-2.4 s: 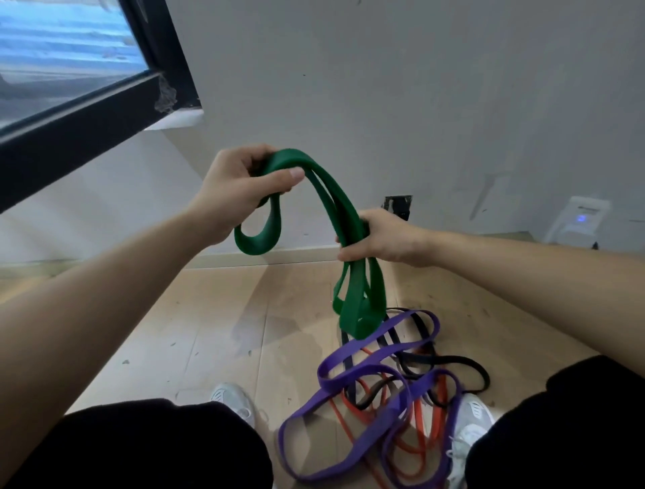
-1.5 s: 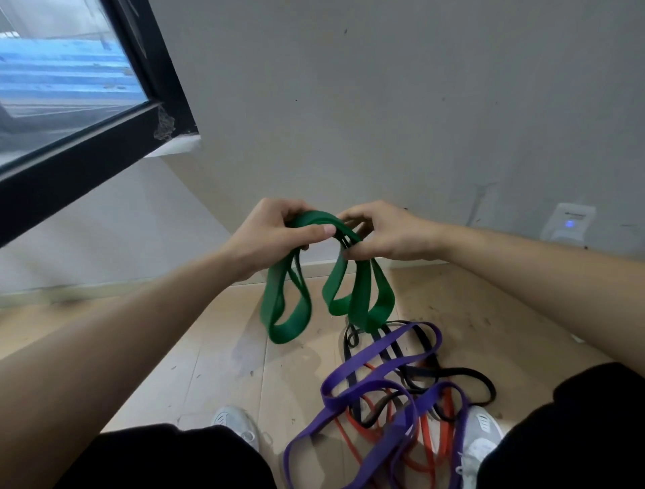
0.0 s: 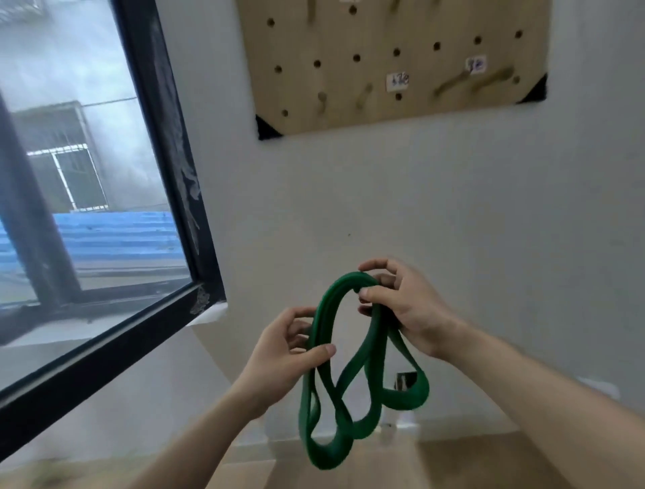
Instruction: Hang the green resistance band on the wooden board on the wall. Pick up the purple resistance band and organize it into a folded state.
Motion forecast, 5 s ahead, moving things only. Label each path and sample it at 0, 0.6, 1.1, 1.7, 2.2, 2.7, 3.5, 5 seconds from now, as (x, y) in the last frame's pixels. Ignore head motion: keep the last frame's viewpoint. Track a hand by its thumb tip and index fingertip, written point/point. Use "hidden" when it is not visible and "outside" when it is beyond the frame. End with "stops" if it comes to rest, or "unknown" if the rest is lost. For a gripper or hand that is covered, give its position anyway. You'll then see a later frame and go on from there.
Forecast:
green resistance band: (358, 358) (320, 141) (321, 148) (324, 157) (328, 233) stops
left hand: (334, 348)/(323, 314) (299, 112)/(286, 104) (307, 110)/(297, 103) (317, 150)/(310, 102) (321, 245)/(326, 228) outside outside (265, 477)/(252, 480)
right hand: (362, 294)/(358, 274) (331, 97)/(335, 85) (326, 129)/(332, 101) (335, 157)/(333, 110) (349, 234)/(348, 216) (400, 486)/(397, 473) outside (398, 366)/(414, 359)

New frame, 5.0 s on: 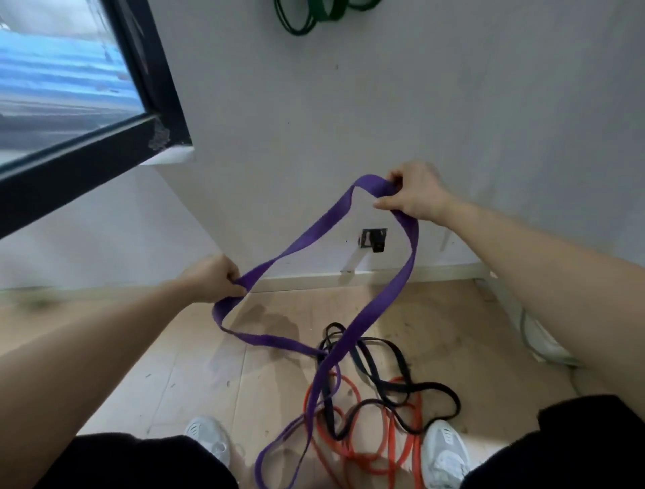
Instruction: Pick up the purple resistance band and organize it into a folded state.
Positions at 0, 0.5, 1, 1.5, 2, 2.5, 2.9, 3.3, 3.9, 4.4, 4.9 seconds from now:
purple resistance band: (348, 302) (350, 317) (345, 327) (337, 312) (337, 294) (302, 268) (280, 252) (293, 282) (327, 292) (309, 263) (301, 251)
left hand: (242, 291)/(231, 293) (304, 242)/(304, 228) (316, 230)/(306, 228) (345, 253)/(336, 224) (360, 273)/(351, 253) (316, 224)/(317, 205) (294, 211)/(304, 193) (310, 222)/(323, 215) (333, 270)/(335, 244) (330, 241)/(324, 228) (319, 193)/(320, 186)
right hand: (372, 205)/(388, 199) (359, 214)/(343, 197) (372, 234)/(362, 226) (344, 209)/(338, 195) (366, 174)/(358, 160) (394, 226)/(388, 212) (380, 224)/(375, 206) (328, 236)/(323, 207) (336, 219)/(334, 222) (373, 178)/(365, 183) (346, 237)/(338, 216)

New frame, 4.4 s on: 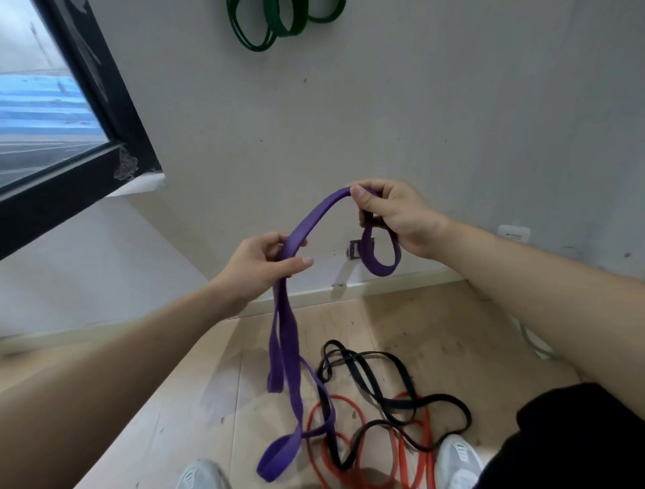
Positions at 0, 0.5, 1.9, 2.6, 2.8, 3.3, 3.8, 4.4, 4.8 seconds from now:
purple resistance band: (289, 292) (279, 282) (275, 267) (308, 300) (310, 297) (313, 264) (308, 293) (328, 275) (322, 275)
left hand: (313, 261)/(306, 247) (295, 212)/(297, 205) (259, 234)/(264, 219) (302, 248)/(301, 223) (304, 283)/(301, 271) (286, 240)/(287, 223) (311, 233)/(304, 207) (287, 274)/(283, 261) (304, 240)/(301, 232)
right hand: (352, 190)/(345, 196) (330, 256)/(320, 233) (366, 218)/(360, 212) (311, 237)/(307, 224) (315, 220)/(311, 210) (350, 200)/(349, 189) (317, 239)/(311, 221) (355, 186)/(355, 176) (335, 261)/(327, 241)

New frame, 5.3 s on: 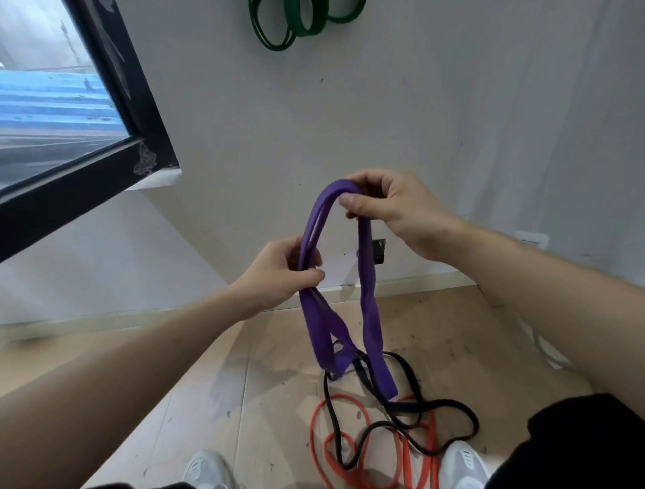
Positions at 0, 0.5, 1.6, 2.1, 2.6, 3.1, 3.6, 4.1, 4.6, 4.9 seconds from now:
purple resistance band: (341, 272) (336, 257) (327, 290) (350, 282) (368, 266) (380, 266) (360, 287) (338, 306) (339, 279) (328, 268)
left hand: (320, 275)/(318, 265) (310, 250)/(307, 228) (321, 235)/(319, 218) (306, 285)/(314, 268) (309, 333)/(319, 312) (260, 265)/(263, 248) (294, 286)/(278, 268) (338, 279)/(332, 265) (306, 211)/(303, 207) (286, 225)/(277, 218)
right hand: (341, 201)/(336, 193) (386, 187)/(385, 189) (329, 238)/(325, 227) (348, 197)/(345, 197) (387, 177)/(388, 181) (387, 217)/(390, 224) (359, 233)/(356, 229) (343, 269)/(335, 249) (343, 281)/(338, 267) (355, 238)/(351, 220)

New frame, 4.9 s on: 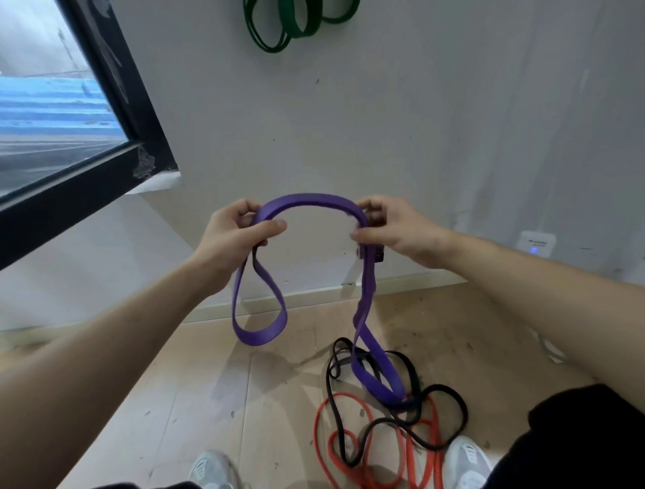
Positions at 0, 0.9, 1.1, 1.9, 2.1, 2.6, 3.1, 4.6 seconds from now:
purple resistance band: (328, 267) (327, 275) (313, 274) (332, 304) (326, 307) (321, 294) (324, 277) (328, 279)
left hand: (285, 225)/(276, 218) (299, 212)/(294, 207) (296, 229)/(288, 214) (323, 244)/(318, 229) (324, 244)/(317, 229) (301, 200)/(299, 192) (278, 169)/(278, 169) (321, 248)/(314, 232)
right hand: (354, 236)/(349, 219) (340, 281)/(339, 269) (346, 251)/(340, 237) (332, 244)/(325, 218) (331, 256)/(322, 226) (312, 294)/(307, 271) (304, 294)/(298, 275) (334, 291)/(329, 271)

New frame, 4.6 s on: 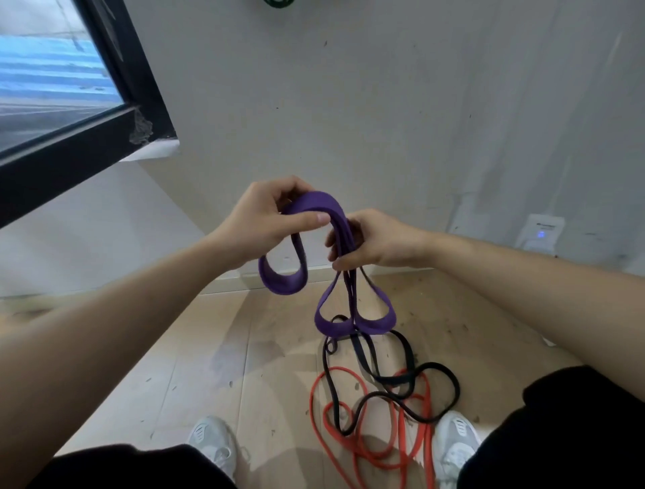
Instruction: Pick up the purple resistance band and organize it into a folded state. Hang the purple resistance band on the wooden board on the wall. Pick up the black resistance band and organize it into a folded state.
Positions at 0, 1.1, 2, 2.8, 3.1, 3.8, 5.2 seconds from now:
purple resistance band: (331, 252) (319, 247) (345, 19) outside outside outside hidden
left hand: (325, 219)/(318, 203) (318, 189)/(317, 186) outside outside outside outside (354, 420)/(349, 415)
right hand: (336, 265)/(332, 244) (336, 248)/(329, 226) outside outside outside outside (413, 398)/(406, 397)

